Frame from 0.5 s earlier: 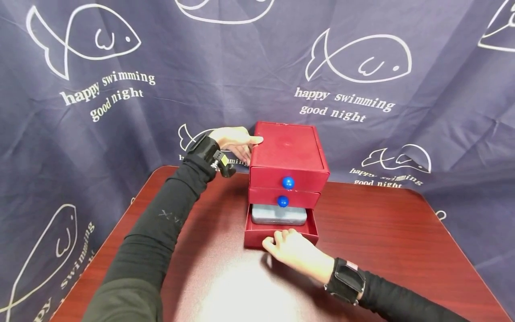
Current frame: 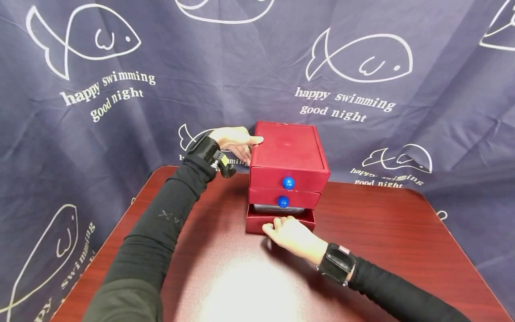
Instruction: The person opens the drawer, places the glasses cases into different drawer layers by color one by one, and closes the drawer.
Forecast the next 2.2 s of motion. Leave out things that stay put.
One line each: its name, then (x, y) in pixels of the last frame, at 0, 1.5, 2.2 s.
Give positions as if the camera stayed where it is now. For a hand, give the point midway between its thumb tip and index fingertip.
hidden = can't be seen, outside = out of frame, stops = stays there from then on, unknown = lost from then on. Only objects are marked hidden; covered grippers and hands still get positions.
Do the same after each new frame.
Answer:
right hand: (271, 232) (267, 220) (267, 222)

